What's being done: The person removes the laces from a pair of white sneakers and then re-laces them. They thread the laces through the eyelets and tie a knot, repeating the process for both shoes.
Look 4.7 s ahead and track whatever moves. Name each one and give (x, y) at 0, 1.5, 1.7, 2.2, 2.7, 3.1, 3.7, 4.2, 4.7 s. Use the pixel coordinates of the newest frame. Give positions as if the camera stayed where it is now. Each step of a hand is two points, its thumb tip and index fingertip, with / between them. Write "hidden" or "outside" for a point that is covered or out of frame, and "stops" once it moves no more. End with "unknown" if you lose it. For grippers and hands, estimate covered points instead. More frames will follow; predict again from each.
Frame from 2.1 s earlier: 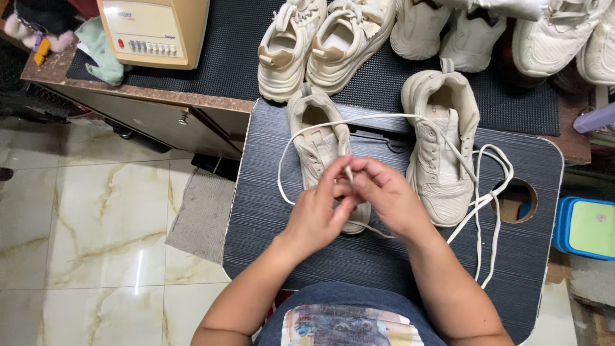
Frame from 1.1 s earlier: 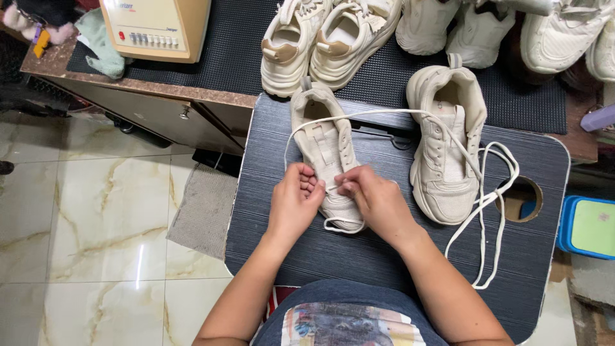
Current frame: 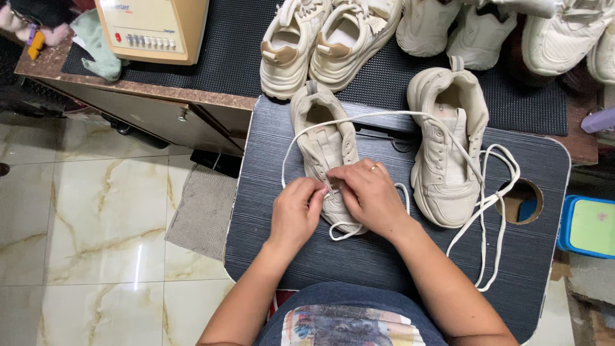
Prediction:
white shoelace: (325, 192) (305, 186) (324, 189) (310, 184) (331, 186) (317, 188) (331, 190) (314, 196) (343, 199)
left hand: (323, 189)/(319, 189) (243, 160)/(248, 163) (314, 186)/(311, 181) (285, 184)/(277, 179) (330, 193)/(324, 194) (307, 197)/(300, 192) (319, 195)/(322, 190) (305, 160)/(296, 152) (334, 197)/(330, 182)
right hand: (342, 187)/(332, 174) (351, 173)/(367, 134) (350, 172)/(366, 134) (351, 172)/(366, 135) (347, 171)/(364, 133) (351, 170)/(369, 134) (348, 171)/(367, 135) (349, 175)/(365, 143) (449, 150)/(436, 143)

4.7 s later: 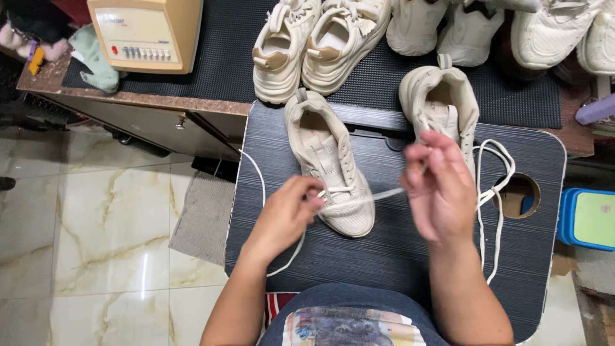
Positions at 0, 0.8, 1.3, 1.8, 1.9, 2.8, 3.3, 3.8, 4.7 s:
off-white sneaker: (329, 164) (325, 160) (337, 160) (340, 160) (340, 160) (351, 161) (351, 161) (351, 168) (345, 181)
white shoelace: (336, 200) (320, 208) (348, 208) (354, 215) (354, 216) (376, 205) (376, 238) (364, 210) (377, 207)
left hand: (328, 198)/(323, 184) (261, 150)/(261, 130) (283, 183)/(289, 156) (363, 234)/(351, 208) (356, 232)/(349, 209) (369, 211)/(371, 213) (359, 217)/(367, 207) (372, 165)/(372, 157) (373, 173)/(373, 170)
right hand: (439, 147)/(426, 141) (344, 212)/(342, 205) (381, 194)/(377, 195) (381, 190)/(378, 188) (382, 190)/(378, 189) (383, 207)/(385, 188) (465, 174)/(443, 165) (385, 186)/(387, 182) (373, 184)/(385, 188)

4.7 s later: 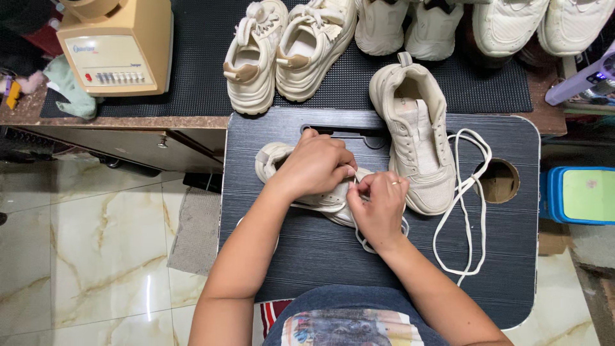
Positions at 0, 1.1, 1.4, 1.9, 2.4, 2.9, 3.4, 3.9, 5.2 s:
off-white sneaker: (322, 185) (327, 185) (324, 185) (327, 186) (326, 187) (329, 188) (318, 188) (305, 188) (321, 164)
white shoelace: (357, 207) (358, 213) (357, 213) (357, 214) (357, 213) (359, 214) (340, 194) (315, 213) (335, 186)
left hand: (350, 173)/(349, 171) (338, 187)/(337, 175) (347, 185)/(347, 182) (351, 182)/(345, 183) (350, 182)/(345, 182) (354, 180)/(350, 173) (323, 178)/(323, 169) (296, 176)/(294, 158) (319, 184)/(305, 176)
right hand: (352, 184)/(363, 187) (348, 186)/(363, 176) (349, 186)/(362, 176) (354, 191)/(359, 174) (358, 184)/(363, 176) (363, 185)/(364, 176) (464, 152)/(477, 153) (339, 197)/(343, 193) (386, 181)/(392, 165)

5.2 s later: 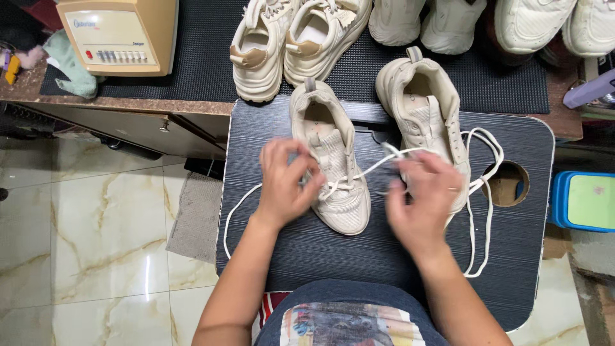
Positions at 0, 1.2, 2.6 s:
left hand: (326, 179)/(312, 170) (344, 183)/(348, 175) (347, 187)/(346, 181)
right hand: (396, 179)/(404, 163) (362, 182)/(367, 175) (383, 170)/(389, 169)

